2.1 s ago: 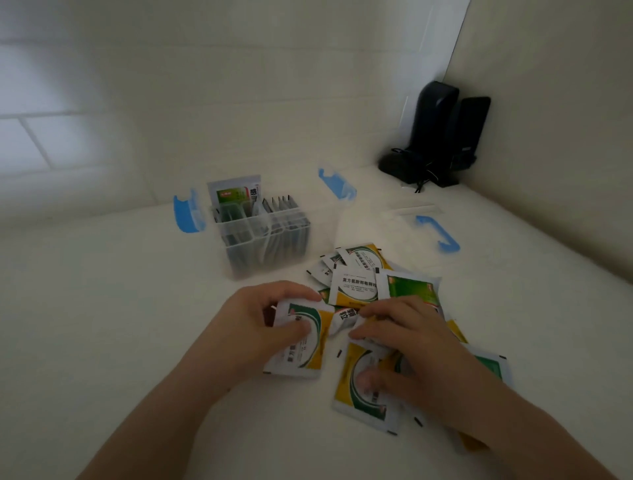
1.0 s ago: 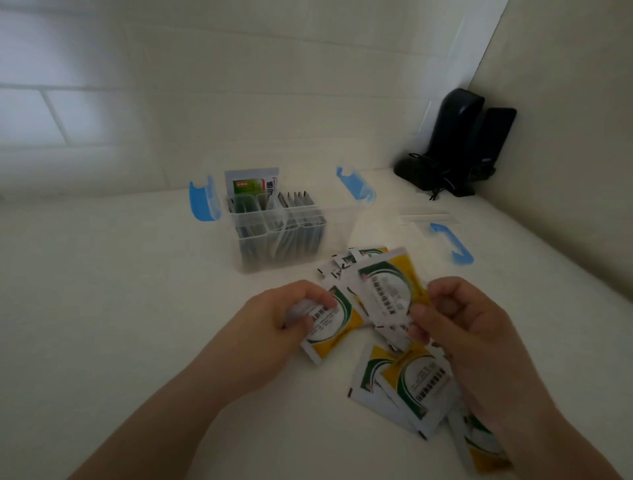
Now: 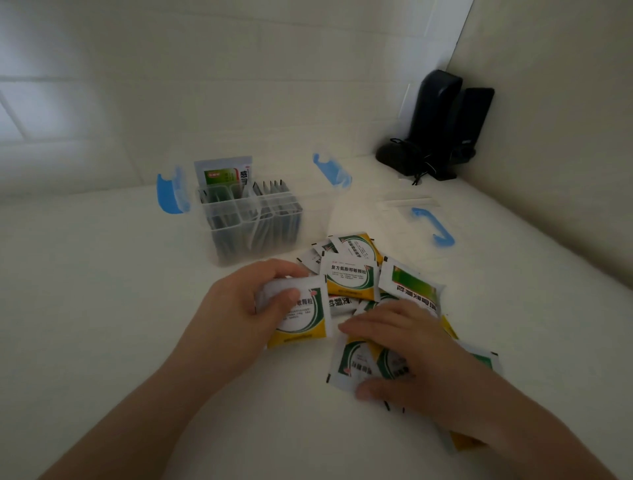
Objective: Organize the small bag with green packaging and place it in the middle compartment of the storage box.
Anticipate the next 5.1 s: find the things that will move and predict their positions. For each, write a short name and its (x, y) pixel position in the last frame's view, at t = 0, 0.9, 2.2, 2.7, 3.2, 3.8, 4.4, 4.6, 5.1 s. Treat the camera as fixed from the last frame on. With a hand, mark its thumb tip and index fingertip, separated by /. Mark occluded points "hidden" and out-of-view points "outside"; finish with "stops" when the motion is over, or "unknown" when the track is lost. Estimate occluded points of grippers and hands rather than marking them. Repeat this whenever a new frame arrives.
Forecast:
yellow and white sachet: (297, 312) (299, 314) (319, 316) (318, 314) (330, 288) (339, 329) (317, 130) (309, 157) (312, 175)
yellow and white sachet: (392, 360) (394, 345) hidden hidden hidden hidden hidden hidden hidden
yellow and white sachet: (356, 365) (356, 365) (409, 365) (404, 309) (352, 321) (341, 337) (317, 135) (308, 163) (312, 178)
left hand: (301, 285)/(313, 279) (300, 286)/(313, 281) (306, 291)/(323, 278) (309, 291)/(324, 282) (328, 295)/(351, 280) (334, 342)/(335, 320) (312, 117)/(317, 121) (304, 143)/(308, 151) (306, 175)/(313, 169)
right hand: (342, 388)/(323, 320) (345, 361)/(332, 329) (387, 361)/(383, 310) (408, 293)/(409, 279) (351, 317)/(366, 331) (330, 340)/(349, 334) (322, 133)/(323, 118) (305, 152)/(310, 142) (301, 171)/(311, 164)

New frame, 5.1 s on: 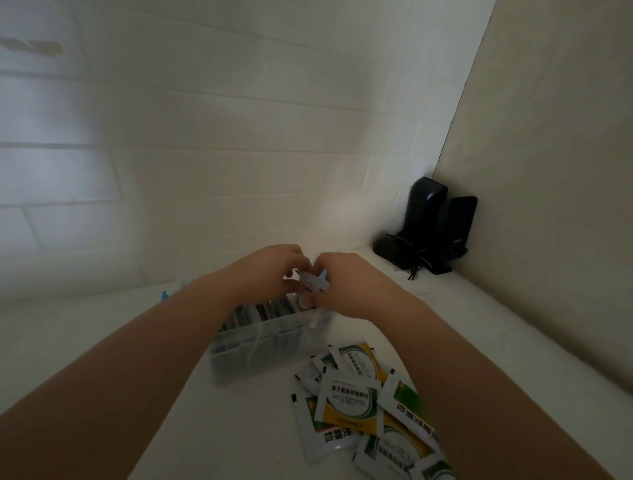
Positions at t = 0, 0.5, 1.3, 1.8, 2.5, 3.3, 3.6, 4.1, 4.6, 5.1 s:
yellow and white sachet: (350, 402) (350, 402) (349, 402) (312, 392) (295, 398) (284, 369) (294, 393) (301, 392) (303, 378) (302, 420)
yellow and white sachet: (358, 361) (358, 361) (358, 361) (358, 361) (355, 366) (321, 383) (296, 388) (301, 387) hidden hidden
yellow and white sachet: hidden hidden hidden hidden hidden hidden (352, 388) (366, 366) (312, 411) (299, 433)
green and white sachet: (409, 406) (409, 406) (409, 406) (402, 412) (412, 419) (425, 427) stops
left hand: (306, 284)/(312, 276) (295, 277)/(312, 261) (342, 396)/(330, 356) (311, 402)/(317, 373) (276, 394)/(303, 393) (302, 378)/(317, 374) (280, 364)/(292, 360) (297, 380)/(305, 379) (302, 388)/(306, 345) (307, 422)/(309, 388)
right hand: (301, 286)/(311, 275) (300, 294)/(309, 278) (378, 448)/(373, 391) (391, 429)/(377, 397) (348, 393)/(350, 350) (350, 391)/(335, 374) (335, 404)/(340, 368) (372, 372)/(359, 371) (345, 405)/(331, 360) (289, 464)/(295, 394)

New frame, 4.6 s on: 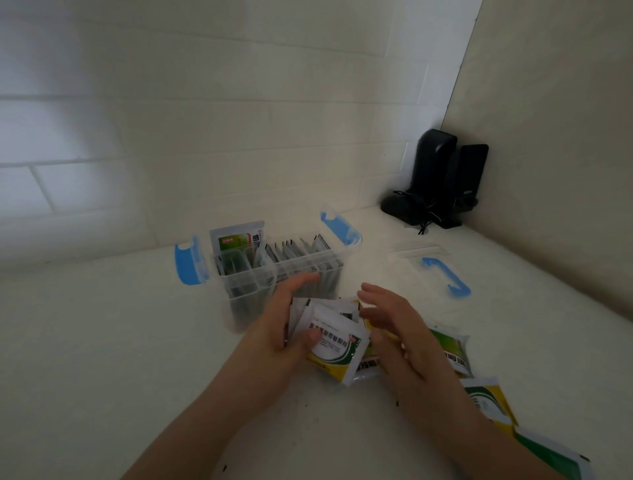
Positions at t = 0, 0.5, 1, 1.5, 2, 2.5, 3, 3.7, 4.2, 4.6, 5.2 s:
yellow and white sachet: (321, 315) (322, 352) (328, 351) (276, 224) (255, 238) (239, 252) hidden hidden hidden hidden hidden
yellow and white sachet: (332, 342) (321, 362) (327, 358) (276, 224) (255, 238) (239, 252) hidden hidden hidden hidden hidden
green and white sachet: (367, 364) (367, 364) (367, 364) (367, 364) (367, 364) (367, 364) (367, 364) (371, 351) (356, 414) (342, 426) (321, 359)
green and white sachet: (448, 349) (448, 349) (448, 349) (448, 349) (448, 349) (448, 349) (448, 349) (448, 349) (442, 347) (414, 335) (355, 333)
left hand: (321, 325)/(323, 281) (328, 353)/(328, 323) (327, 330)/(332, 326) (262, 224)/(266, 220) (220, 234)/(243, 249) (223, 248)/(213, 274) (224, 241)/(231, 258) (380, 381)/(385, 342) (326, 412)/(354, 431) (370, 420)/(347, 360) (301, 319)/(320, 320)
right hand: (364, 334)/(349, 293) (313, 391)/(315, 323) (297, 353)/(319, 269) (240, 245)/(255, 200) (244, 225)/(253, 228) (223, 259)/(245, 260) (237, 258)/(244, 256) (453, 328)/(441, 321) (443, 376)/(439, 318) (428, 344)/(417, 328) (369, 383)/(363, 377)

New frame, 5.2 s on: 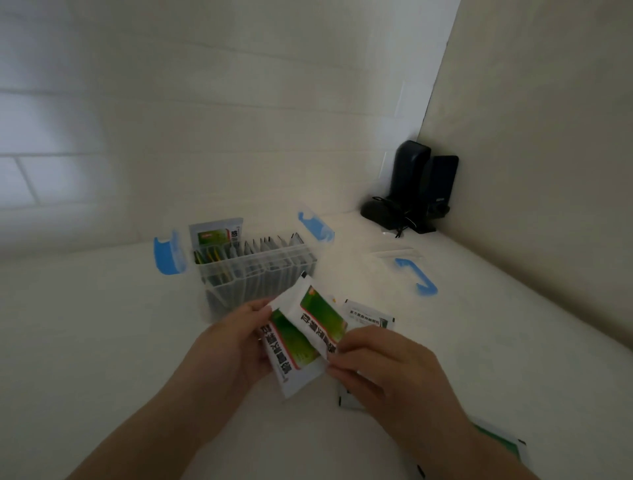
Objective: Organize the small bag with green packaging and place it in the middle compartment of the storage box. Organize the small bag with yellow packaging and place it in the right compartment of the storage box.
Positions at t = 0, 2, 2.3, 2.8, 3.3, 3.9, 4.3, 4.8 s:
green and white sachet: (292, 346) (310, 283) (270, 184) (279, 221) (285, 237) stops
green and white sachet: (318, 316) (310, 288) (270, 187) (279, 223) (285, 238) stops
yellow and white sachet: (321, 317) (321, 317) (321, 317) (321, 317) (321, 317) (326, 352) (295, 355) (291, 347)
yellow and white sachet: (375, 378) (375, 378) (375, 378) (375, 378) (375, 378) (375, 378) (321, 392) (345, 329)
left hand: (273, 307)/(291, 308) (319, 283)/(308, 262) (251, 182)/(255, 175) (267, 211)/(267, 188) (268, 218)/(286, 206) (328, 391)/(330, 330) (310, 378)/(311, 324) (281, 343)/(294, 325)
right hand: (329, 360)/(326, 359) (308, 304)/(303, 269) (279, 190)/(276, 171) (270, 215)/(273, 188) (308, 225)/(290, 210) (345, 329)/(340, 303) (308, 367)/(300, 323) (349, 322)/(346, 320)

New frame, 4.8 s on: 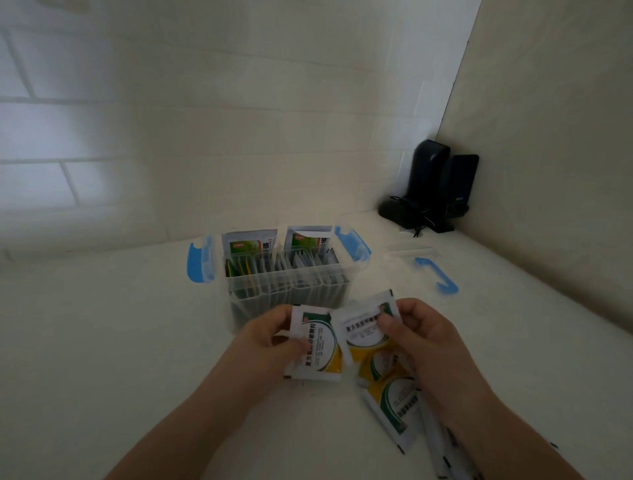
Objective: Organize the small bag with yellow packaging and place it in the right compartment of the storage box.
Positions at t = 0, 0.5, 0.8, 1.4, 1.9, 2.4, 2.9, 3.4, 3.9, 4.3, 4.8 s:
yellow and white sachet: (316, 342) (316, 340) (314, 335) (312, 315) (321, 327) (317, 326) (335, 357) (339, 302) (299, 215) (302, 235) (281, 250)
yellow and white sachet: (368, 326) (358, 338) (336, 358) (323, 348) (328, 344) hidden hidden hidden hidden hidden hidden
yellow and white sachet: (398, 406) (398, 406) (398, 406) (395, 405) (388, 338) (343, 340) (331, 361) (325, 290) (286, 205) (290, 225) (265, 241)
left hand: (308, 338)/(322, 321) (311, 325)/(321, 306) (320, 326)/(333, 323) (318, 334)/(314, 288) (319, 332)/(333, 329) (336, 340)/(335, 319) (340, 368)/(332, 311) (335, 297)/(328, 292) (275, 231)/(281, 226) (272, 255)/(282, 276) (265, 247)/(254, 268)
right hand: (375, 319)/(372, 317) (367, 332)/(362, 306) (345, 348)/(341, 325) (374, 428)/(351, 372) (400, 317)/(405, 316) (344, 354)/(352, 326) (326, 371)/(339, 356) (324, 348)/(332, 279) (293, 204)/(288, 207) (292, 219)/(295, 227) (257, 263)/(273, 268)

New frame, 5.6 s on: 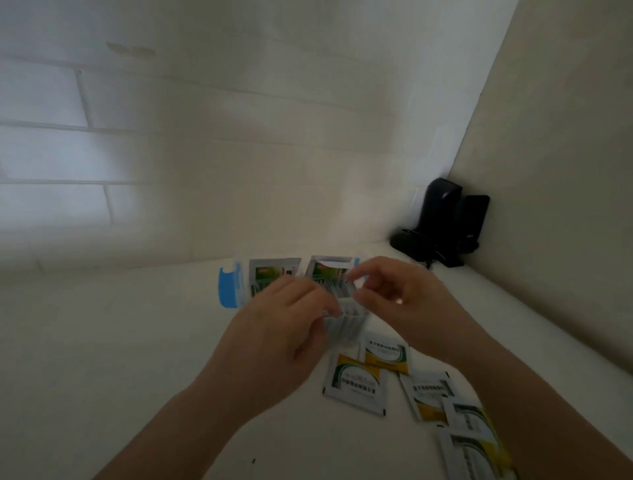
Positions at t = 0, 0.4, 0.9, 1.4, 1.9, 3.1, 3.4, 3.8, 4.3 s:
yellow and white sachet: (356, 384) (372, 385) (370, 409) (348, 379) (360, 374) (378, 392) (388, 397) (364, 389) (347, 365)
yellow and white sachet: (429, 396) (434, 398) (413, 411) (426, 363) (413, 386) (390, 381) (394, 388) (371, 379) (353, 354)
yellow and white sachet: (385, 352) (385, 352) (385, 352) (385, 352) hidden (407, 382) (393, 378) (375, 370) (356, 343)
yellow and white sachet: (471, 421) (471, 421) (471, 421) (471, 421) (471, 421) (471, 421) (471, 421) (474, 438) (440, 417)
left hand: (322, 321)/(334, 318) (363, 390)/(372, 358) (367, 436)/(373, 382) (339, 367)/(342, 361) (357, 372)/(367, 363) (384, 396)/(380, 368) (390, 394)/(387, 376) (353, 380)/(360, 353) (345, 360)/(352, 334)
right hand: (351, 289)/(341, 280) (421, 393)/(411, 363) (389, 419)/(388, 364) (417, 357)/(422, 328) (401, 368)/(396, 355) (402, 372)/(403, 371) (398, 372)/(398, 367) (442, 422)/(432, 398) (405, 379)/(406, 371)

